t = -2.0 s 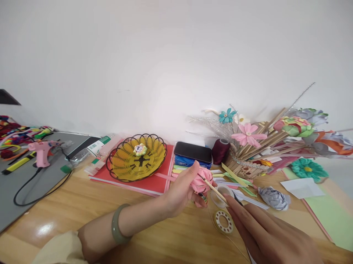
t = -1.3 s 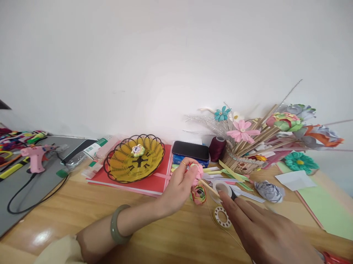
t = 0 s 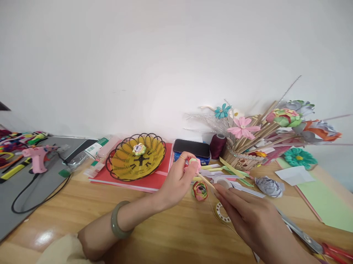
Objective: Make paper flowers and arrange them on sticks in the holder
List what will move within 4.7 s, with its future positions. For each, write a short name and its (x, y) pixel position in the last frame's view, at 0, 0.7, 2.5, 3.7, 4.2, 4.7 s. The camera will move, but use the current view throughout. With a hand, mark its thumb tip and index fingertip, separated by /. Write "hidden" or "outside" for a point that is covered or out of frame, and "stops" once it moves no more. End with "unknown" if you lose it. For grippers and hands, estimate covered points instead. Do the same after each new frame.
pink and red paper flower on a stick: (194, 166) (195, 166) hidden outside outside (325, 138)
left hand: (195, 160)/(197, 164) (199, 157)/(200, 162) (237, 179)/(237, 179) (249, 140)/(243, 142) (250, 141)/(244, 142) (253, 143)/(251, 139)
right hand: (225, 199)/(211, 192) (219, 191)/(208, 189) outside (297, 147)/(277, 146) (282, 150)/(267, 147) (260, 149)/(261, 144)

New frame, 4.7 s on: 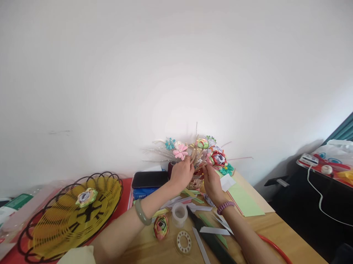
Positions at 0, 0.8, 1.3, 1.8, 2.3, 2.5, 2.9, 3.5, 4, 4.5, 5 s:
pink and red paper flower on a stick: (218, 158) (214, 167) (209, 169) (209, 171) stops
multicolored paper flower head with pink base: (161, 227) (161, 227) (161, 227) (161, 227) (161, 227) (161, 227) (161, 227) (161, 227) (164, 213) (168, 212) (166, 223)
left hand: (192, 165)/(192, 162) (197, 162)/(197, 161) (195, 169)/(195, 162) (190, 168)/(194, 163) (179, 174)/(185, 159) (167, 182)/(177, 179) (138, 205)/(147, 205) (147, 232)/(156, 212) (162, 235)/(165, 204) (146, 194)/(155, 198) (159, 204)/(169, 224)
right hand: (198, 169)/(199, 164) (199, 175)/(198, 175) (201, 167)/(201, 163) (201, 170)/(200, 165) (224, 192)/(222, 187) (217, 232)/(219, 214) (208, 246)/(211, 222) (202, 230)/(202, 212) (166, 226)/(162, 206) (167, 223)/(166, 206) (170, 230)/(163, 220)

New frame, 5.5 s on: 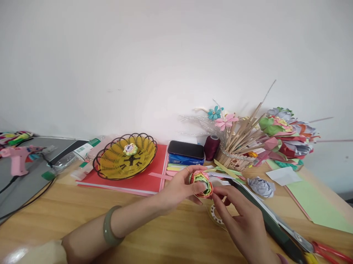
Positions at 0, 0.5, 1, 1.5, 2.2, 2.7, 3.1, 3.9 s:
multicolored paper flower head with pink base: (201, 184) (205, 191) (208, 204) (201, 187) (204, 237) (188, 249) (176, 228) (190, 232)
left hand: (209, 185)/(206, 171) (217, 207)/(212, 186) (203, 178)/(224, 201) (198, 173)/(212, 177) (217, 210)/(224, 262) (211, 256)/outside (194, 227)/(192, 238) (208, 229)/(205, 240)
right hand: (215, 195)/(210, 192) (215, 194)/(215, 190) (216, 195)/(212, 198) (225, 185)/(224, 195) (212, 217)/(210, 224) unknown

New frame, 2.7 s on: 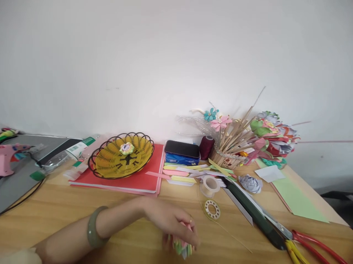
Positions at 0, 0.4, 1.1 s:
multicolored paper flower head with pink base: (184, 243) (174, 226) (188, 231)
left hand: (207, 245)/(197, 258) (191, 221)/(189, 232) (204, 223)/(201, 233)

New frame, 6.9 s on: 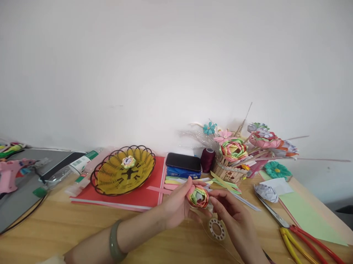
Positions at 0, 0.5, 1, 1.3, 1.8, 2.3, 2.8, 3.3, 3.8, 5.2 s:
multicolored paper flower head with pink base: (198, 197) (200, 196) (199, 196) (201, 195) (201, 190) (196, 199) (187, 224) stops
green, yellow and pink paper flower on a stick: (234, 150) (234, 150) (234, 150) (234, 150) (234, 150) (234, 150) (234, 150) (232, 142) (233, 146) (245, 151)
left hand: (191, 176)/(205, 186) (203, 189)/(205, 184) (207, 204)/(209, 190) (209, 208)/(206, 185) (206, 195)/(203, 179) (202, 202)/(200, 190) (201, 183)/(204, 184) (218, 174)/(218, 173) (228, 168)/(227, 165) (214, 168)/(225, 167)
right hand: (210, 197)/(207, 195) (209, 198)/(207, 206) (207, 194)/(210, 205) (208, 195)/(212, 203) (208, 199)/(212, 200) (228, 182)/(224, 183) (228, 164)/(230, 166) (228, 163)/(229, 161) (241, 156)/(239, 159) (287, 194)/(285, 196)

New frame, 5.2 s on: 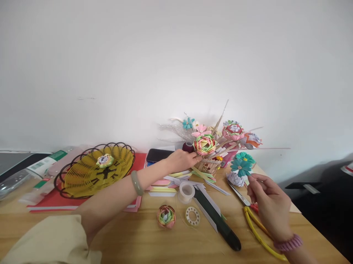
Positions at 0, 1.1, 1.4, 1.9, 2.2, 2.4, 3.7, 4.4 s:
small teal flower: (242, 164) (200, 163) (199, 163) (197, 163) (195, 161) (194, 159) (153, 191) (131, 202)
left hand: (192, 161)/(202, 159) (195, 164)/(194, 160) (191, 161)/(193, 162) (190, 159)/(192, 161) (190, 168)/(193, 165) (188, 168)/(192, 168) (153, 197)/(158, 195) (131, 206)/(135, 204)
right hand: (247, 177)/(246, 179) (204, 169)/(204, 168) (205, 168)/(207, 167) (202, 169)/(205, 172) (199, 166)/(201, 169) (199, 164)/(201, 165) (162, 209)/(165, 194) (143, 205)/(138, 197)

